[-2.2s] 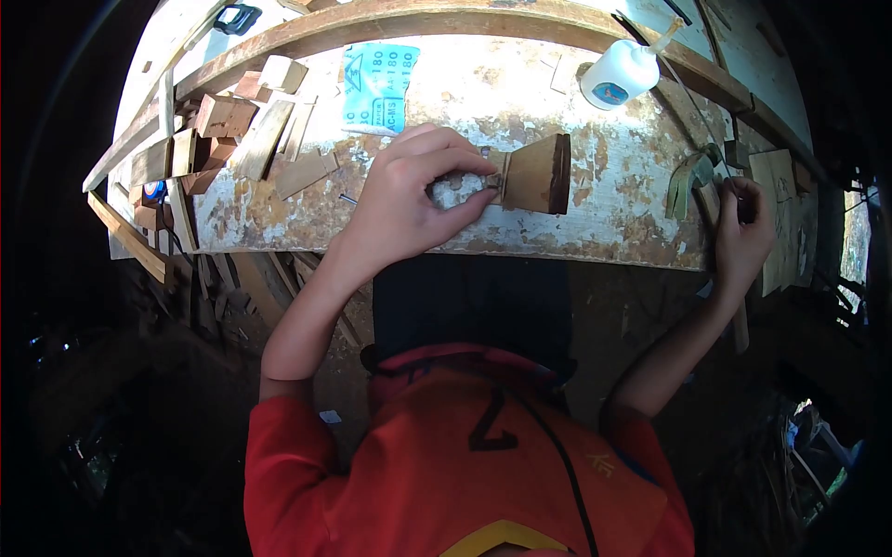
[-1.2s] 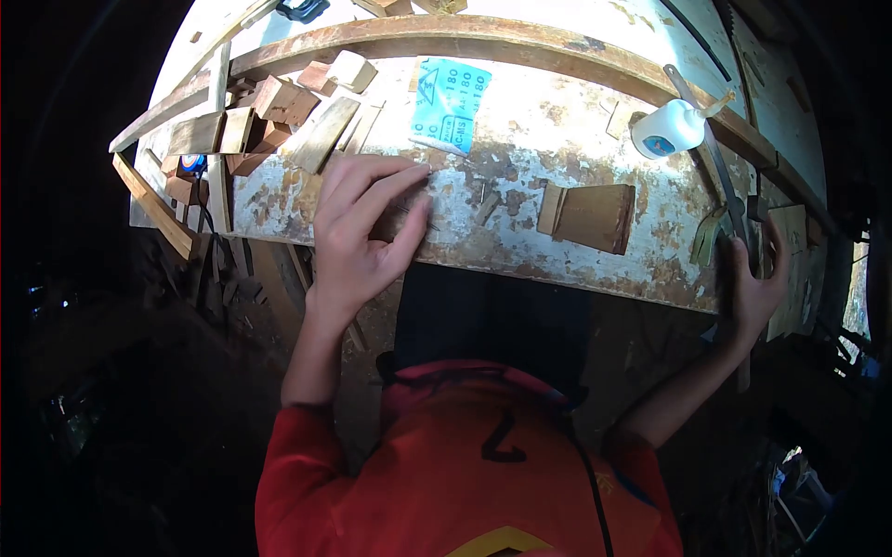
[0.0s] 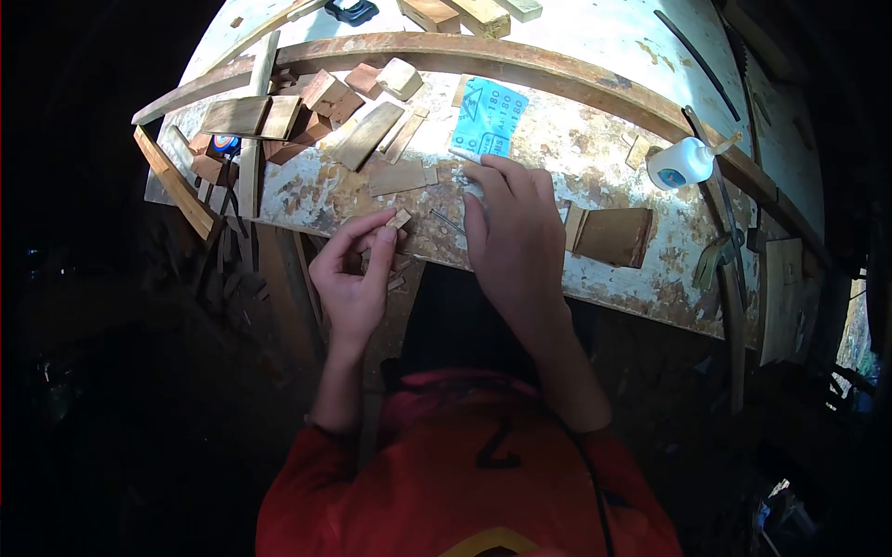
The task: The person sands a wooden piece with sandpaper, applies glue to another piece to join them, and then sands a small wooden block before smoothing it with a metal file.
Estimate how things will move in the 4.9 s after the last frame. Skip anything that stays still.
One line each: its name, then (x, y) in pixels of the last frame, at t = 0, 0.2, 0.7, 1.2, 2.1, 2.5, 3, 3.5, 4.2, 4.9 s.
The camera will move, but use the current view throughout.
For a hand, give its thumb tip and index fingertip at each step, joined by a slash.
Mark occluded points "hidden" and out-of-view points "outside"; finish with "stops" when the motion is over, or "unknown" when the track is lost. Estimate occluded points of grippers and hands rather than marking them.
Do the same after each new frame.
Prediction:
blue-backed sandpaper sheet: (488, 120) (489, 133) (413, 187) (447, 198) (442, 195) (476, 171) (480, 164) (442, 182) (448, 181) (453, 180)
small wooden block: (399, 220) (400, 227) hidden hidden hidden hidden hidden (469, 212) (457, 209) (470, 214)
left hand: (386, 230)/(389, 211) (385, 230)/(395, 211) (405, 205)/(413, 186) (437, 218)/(437, 194) (438, 190)/(444, 167) (469, 207)/(478, 195) (474, 205)/(480, 185) (465, 233)/(463, 179) (452, 234)/(447, 189) (457, 226)/(457, 195)
right hand: (474, 205)/(478, 174) (475, 177)/(482, 154) (423, 250)/(428, 228) (460, 238)/(454, 197) (468, 248)/(461, 190) (492, 236)/(491, 177) (496, 237)/(497, 178) (485, 255)/(476, 204) unknown

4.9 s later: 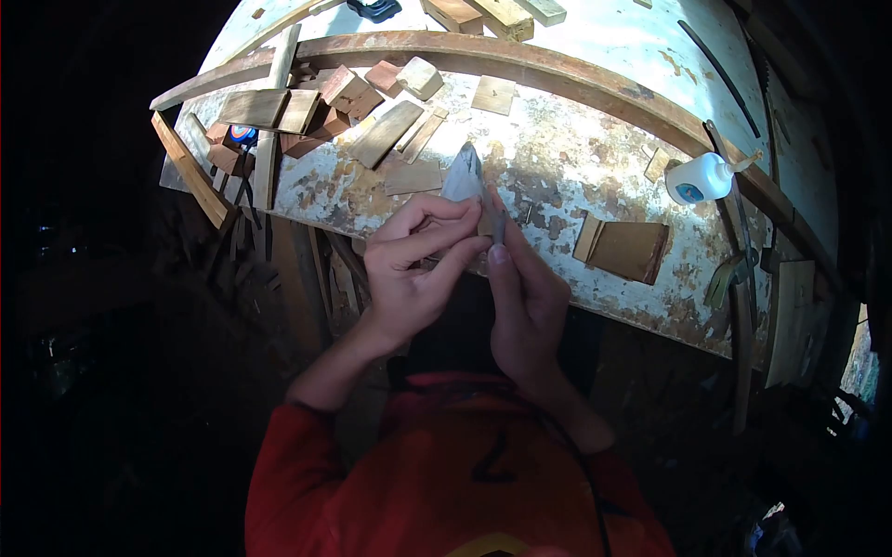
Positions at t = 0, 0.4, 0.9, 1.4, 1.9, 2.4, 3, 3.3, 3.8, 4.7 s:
blue-backed sandpaper sheet: (470, 184) (477, 224) (491, 196) (493, 197) (498, 205) (491, 221) (504, 202) (491, 240) (511, 208) (510, 209)
small wooden block: (485, 220) (473, 197) (490, 207) (500, 218) (494, 203) (487, 195) (504, 215) (490, 195) (514, 229) (512, 229)
left hand: (471, 231)/(473, 200) (480, 236)/(483, 206) (479, 222)/(482, 192) (483, 229)/(490, 198) (483, 220)/(489, 190) (486, 227)/(493, 199) (495, 232)/(501, 202) (488, 221)/(492, 191) (491, 228)/(495, 201) (498, 239)/(502, 213)
right hand: (491, 257)/(493, 202) (497, 274)/(499, 201) (511, 263)/(500, 198) (535, 246)/(503, 191) (542, 248)/(501, 191) (529, 247)/(504, 189) (557, 239)/(502, 186) (547, 264)/(505, 199) (564, 253)/(513, 193) (558, 268)/(513, 192)

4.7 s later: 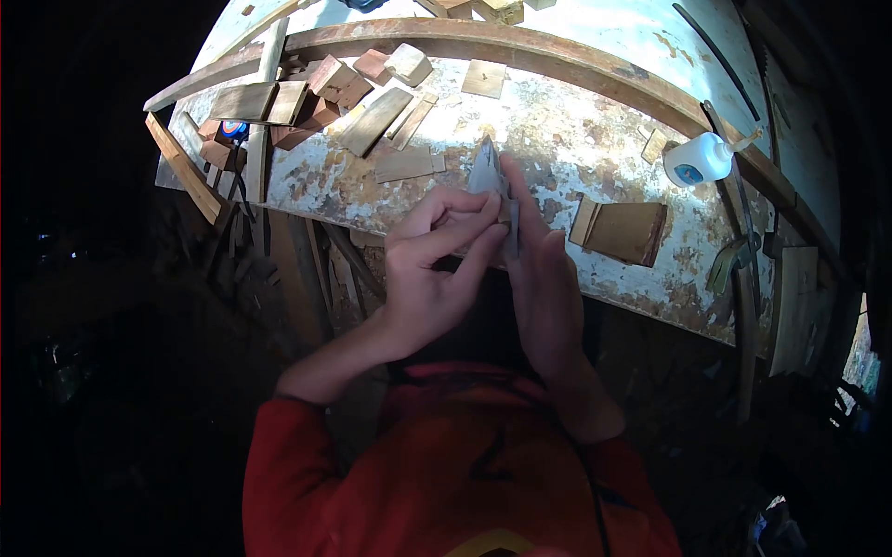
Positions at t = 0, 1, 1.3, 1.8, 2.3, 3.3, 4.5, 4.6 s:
blue-backed sandpaper sheet: (499, 189) (481, 230) (506, 213) (501, 193) (498, 197) (492, 204) (501, 189) (481, 214)
small wooden block: (503, 212) (481, 178) (503, 210) (514, 222) (501, 203) hidden hidden hidden
right hand: (549, 248)/(504, 174) (572, 247)/(495, 180) (568, 250)/(493, 184) (568, 236)/(501, 171) (568, 219)/(493, 172) (571, 217)/(492, 173) (569, 233)/(495, 180) (565, 244)/(495, 182)

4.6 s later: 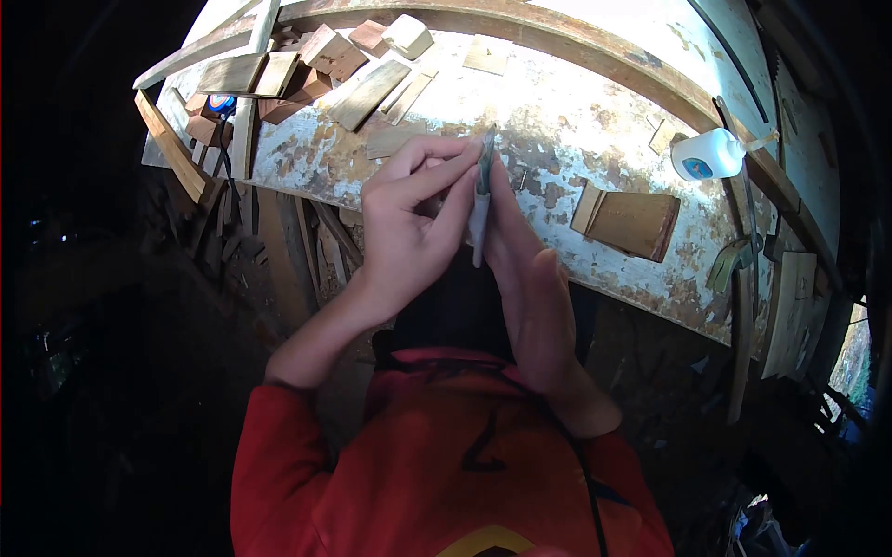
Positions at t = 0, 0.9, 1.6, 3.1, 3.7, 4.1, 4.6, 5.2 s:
blue-backed sandpaper sheet: (482, 195) (495, 174) (502, 162) (496, 192) (504, 164) (514, 164) (510, 166) (501, 146)
left hand: (482, 188)/(489, 164) (484, 198)/(494, 167) (489, 197)/(501, 168) (487, 192)/(496, 163) (502, 216)/(512, 192) (507, 206)/(513, 178) (514, 220)/(521, 191) (501, 193)/(505, 167)
right hand: (577, 234)/(498, 162) (565, 207)/(489, 149) (556, 218)/(501, 153) (584, 206)/(503, 167) (591, 216)/(501, 159) (603, 242)/(512, 161) (617, 231)/(518, 155) (598, 231)/(512, 158)

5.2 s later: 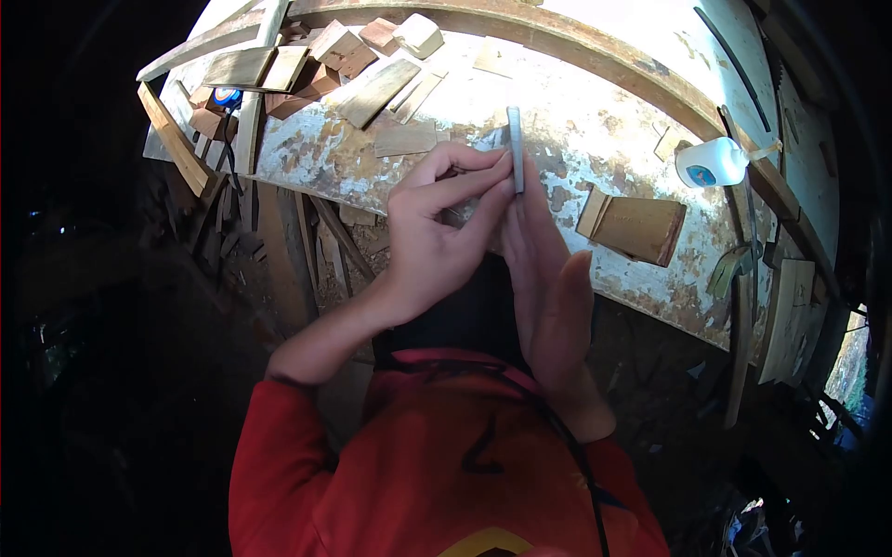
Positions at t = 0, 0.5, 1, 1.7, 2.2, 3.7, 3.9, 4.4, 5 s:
blue-backed sandpaper sheet: (514, 149) (514, 166) (539, 187) (529, 200) (537, 218) (638, 229) (643, 223) (708, 287) (647, 254)
small wooden block: hidden (528, 199) (467, 174) (481, 174) (501, 201) (595, 175) (592, 164) (633, 233) (624, 242)
left hand: (511, 195)/(516, 169) (516, 213)/(520, 175) (438, 157)/(477, 158) (469, 186)/(469, 150) (493, 229)/(500, 182) (594, 198)/(590, 176) (591, 188)/(587, 155) (614, 250)/(646, 205) (610, 251)/(651, 191)
right hand: (610, 236)/(523, 161) (588, 199)/(544, 150) (558, 170)/(551, 158) (506, 182)/(502, 160) (512, 199)/(513, 172) (643, 202)/(642, 167) (651, 200)/(646, 170) (707, 278)/(721, 265) (649, 274)/(660, 242)

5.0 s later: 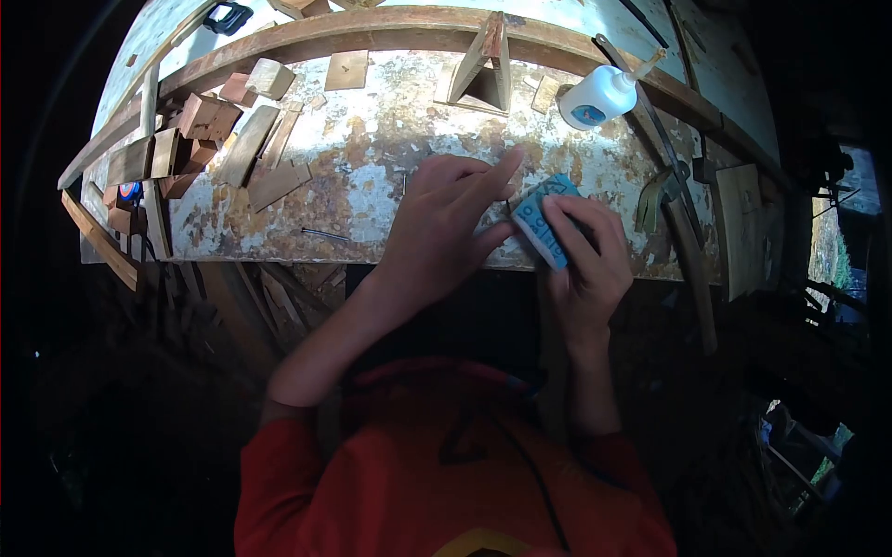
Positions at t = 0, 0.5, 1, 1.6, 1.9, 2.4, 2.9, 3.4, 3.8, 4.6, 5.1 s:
blue-backed sandpaper sheet: (544, 216) (538, 237) (525, 212) (531, 218) (533, 216) (533, 211) (528, 196) (528, 195) (533, 218) (530, 197) (556, 201)
small wooden block: (513, 212) (504, 203) hidden hidden hidden hidden hidden hidden (507, 196) stops
left hand: (506, 224)/(523, 150) (502, 215)/(507, 145) (497, 215)/(501, 147) (499, 211)/(504, 143) (497, 215)/(503, 147) (495, 213)/(500, 133) (493, 206)/(500, 137) (495, 206)/(505, 133) (499, 208)/(508, 133) (501, 209)/(513, 134) (501, 214)/(524, 142)
right hand: (555, 235)/(552, 199) (527, 250)/(517, 210) (527, 236)/(517, 203) (531, 245)/(516, 207) (533, 246)/(518, 209) (537, 247)/(517, 201) (538, 247)/(515, 196) (536, 244)/(513, 193) (541, 253)/(519, 200) (524, 227)/(521, 191) (548, 216)/(556, 183)

